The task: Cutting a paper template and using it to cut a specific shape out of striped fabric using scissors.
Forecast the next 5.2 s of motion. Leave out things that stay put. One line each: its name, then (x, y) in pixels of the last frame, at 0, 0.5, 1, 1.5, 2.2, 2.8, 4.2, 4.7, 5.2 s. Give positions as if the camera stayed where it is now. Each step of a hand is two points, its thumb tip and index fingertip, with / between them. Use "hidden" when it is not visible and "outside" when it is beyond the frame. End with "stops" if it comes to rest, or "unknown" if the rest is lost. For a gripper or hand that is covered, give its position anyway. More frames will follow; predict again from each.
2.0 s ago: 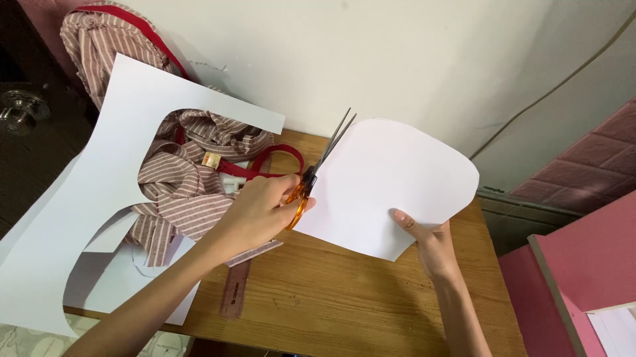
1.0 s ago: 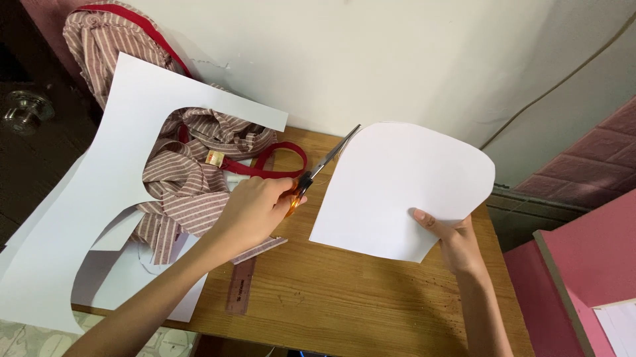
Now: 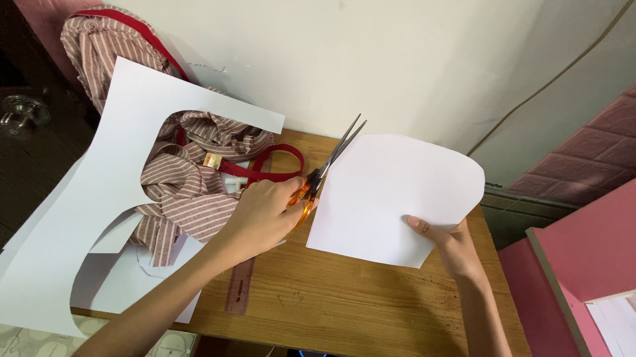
orange-handled scissors: (318, 178) (313, 182) (320, 181) (314, 185) (308, 187) (312, 191) (325, 195) (322, 192) (316, 192)
rounded white paper template: (396, 198) (403, 201) (401, 213) (402, 217) (402, 218) (399, 227) (396, 236) stops
left hand: (308, 207)/(306, 196) (301, 207)/(301, 203) (308, 205)/(295, 196) (297, 205)/(285, 194) (283, 204)/(286, 193) (294, 208)/(280, 206) (304, 216)/(295, 205) (298, 214)/(291, 205) (290, 207)/(292, 199)
right hand: (405, 210)/(412, 193) (416, 213)/(421, 199) (415, 225)/(421, 210) (420, 228)/(423, 214) (419, 230)/(422, 213) (425, 232)/(428, 194) (417, 238)/(418, 230) (411, 239)/(414, 232) (412, 235)/(415, 229)

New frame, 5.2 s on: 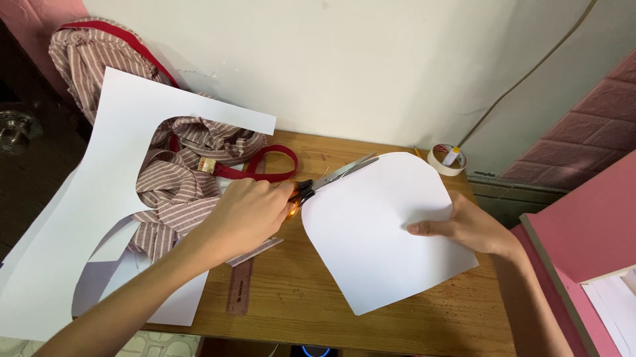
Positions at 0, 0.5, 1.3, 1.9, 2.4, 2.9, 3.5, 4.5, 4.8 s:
orange-handled scissors: (309, 189) (320, 189) (312, 185) (327, 190) (319, 189) (316, 192) (326, 196) stops
rounded white paper template: (387, 229) (381, 235) (380, 235) (381, 245) (386, 247) (404, 253) (397, 260) (417, 259) (421, 262)
left hand: (285, 205)/(286, 198) (298, 212)/(291, 196) (285, 203)/(288, 195) (305, 210)/(298, 197) (291, 206)/(290, 201) (291, 203)/(284, 198) (301, 222)/(294, 196) (292, 202)/(286, 207) (293, 207)/(286, 209)
right hand: (405, 226)/(408, 220) (395, 233)/(402, 231) (397, 231)/(404, 230) (409, 234)/(421, 233) (409, 234)/(428, 227) (418, 238)/(422, 232) (387, 248)/(409, 235) (426, 237)/(447, 219) (430, 238)/(433, 229)

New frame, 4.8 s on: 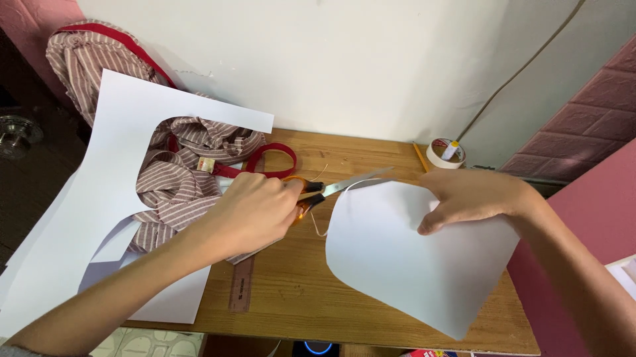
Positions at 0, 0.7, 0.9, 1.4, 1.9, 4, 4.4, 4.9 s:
orange-handled scissors: (320, 193) (324, 197) (325, 199) (317, 180) (213, 182) (206, 185) stops
rounded white paper template: (418, 254) (419, 260) (425, 265) (432, 258) (519, 141) (557, 143) (443, 140) (356, 149)
left hand: (290, 203)/(283, 204) (292, 212)/(291, 201) (291, 213)/(292, 204) (288, 198)/(288, 178) (191, 192)/(196, 203) (486, 323)/(480, 318) (375, 201)/(388, 197) (310, 164)/(302, 150)
right hand: (427, 230)/(430, 221) (412, 228)/(422, 215) (424, 230)/(428, 217) (434, 232)/(438, 222) (534, 160)/(553, 150) (575, 167)/(603, 178) (446, 158)/(472, 149) (359, 167)/(374, 162)

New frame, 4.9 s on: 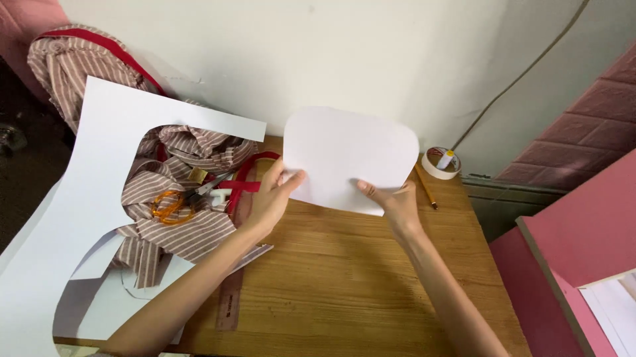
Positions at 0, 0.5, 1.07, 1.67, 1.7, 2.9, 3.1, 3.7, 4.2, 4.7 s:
orange-handled scissors: (190, 198) (190, 198) (190, 198) (190, 198) (190, 198) (269, 176) (305, 189) (309, 188) stops
rounded white paper template: (348, 161) (344, 167) (353, 161) (411, 136) (410, 137) (422, 131) (423, 130) (428, 128) (431, 127) (426, 129)
left hand: (300, 175)/(293, 160) (298, 186)/(297, 169) (301, 183)/(300, 172) (137, 224)/(140, 235) (139, 223)/(140, 238) (273, 202)/(264, 208) (295, 216)/(288, 220) (305, 211)/(286, 223) (304, 212)/(289, 223) (309, 213)/(292, 224)
right hand: (350, 180)/(366, 175) (340, 194)/(356, 186) (355, 182)/(366, 180) (406, 170)/(408, 166) (406, 170)/(408, 165) (419, 169)/(435, 174) (417, 164)/(438, 171) (420, 168)/(437, 170) (422, 164)/(441, 169) (419, 168)/(430, 167)

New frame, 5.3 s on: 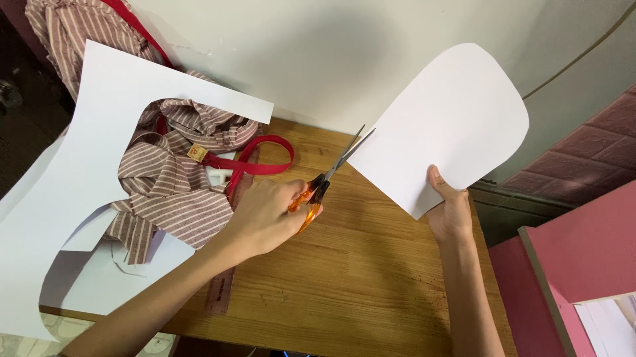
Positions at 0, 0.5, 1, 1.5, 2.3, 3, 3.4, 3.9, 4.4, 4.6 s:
orange-handled scissors: (322, 182) (320, 184) (318, 185) (317, 177) (230, 163) (178, 181) stops
rounded white paper template: (444, 130) (445, 128) (446, 128) (434, 128) (446, 128) (538, 87) (440, 121) (360, 167) (302, 152) (292, 162)
left hand: (312, 206)/(304, 216) (307, 210)/(304, 211) (309, 208)/(305, 209) (311, 201)/(302, 205) (216, 194)/(214, 188) (538, 122)/(536, 108) (366, 199)/(364, 168) (314, 176)/(312, 157) (302, 182)/(310, 190) (323, 203)/(319, 218)
right hand: (433, 167)/(441, 169) (434, 168)/(442, 169) (435, 170)/(443, 169) (423, 170)/(441, 173) (438, 165)/(450, 168) (508, 128)/(553, 145) (426, 157)/(447, 159) (358, 201)/(372, 180) (368, 199)/(341, 177) (327, 205)/(320, 200)

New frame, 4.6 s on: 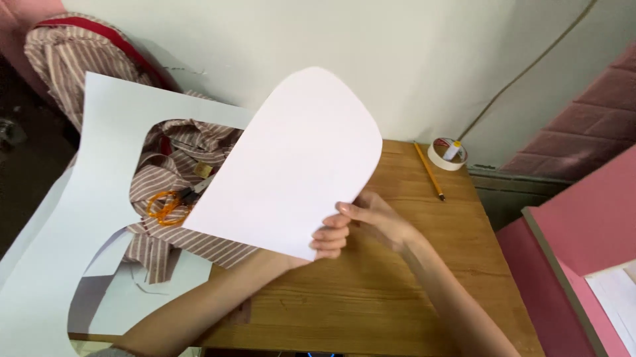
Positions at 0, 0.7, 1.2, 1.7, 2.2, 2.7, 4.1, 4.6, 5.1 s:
rounded white paper template: (295, 167) (352, 160) (354, 192) (357, 205) (360, 210) (411, 212) (413, 241) stops
rounded white paper template: hidden hidden hidden hidden hidden (290, 189) (329, 224) stops
large white paper sheet with cutouts: (101, 173) (101, 173) (101, 173) (101, 173) (101, 173) (101, 173) (27, 200) outside outside
striped fabric piece: (173, 235) (173, 235) (173, 235) (173, 235) (173, 235) (173, 235) (173, 235) (173, 235) (114, 203)
left hand: (329, 203)/(327, 218) (304, 170)/(302, 161) (314, 186)/(308, 182) (309, 187)/(309, 190) (309, 190)/(303, 171) (258, 162)/(256, 162) outside unknown
right hand: (334, 204)/(326, 200) (380, 180)/(383, 179) (381, 201)/(382, 192) (407, 198)/(404, 201) (407, 200)/(408, 204) (457, 194)/(453, 201) (240, 235)/(234, 229) (132, 278)/(78, 260) (128, 206)/(102, 186)

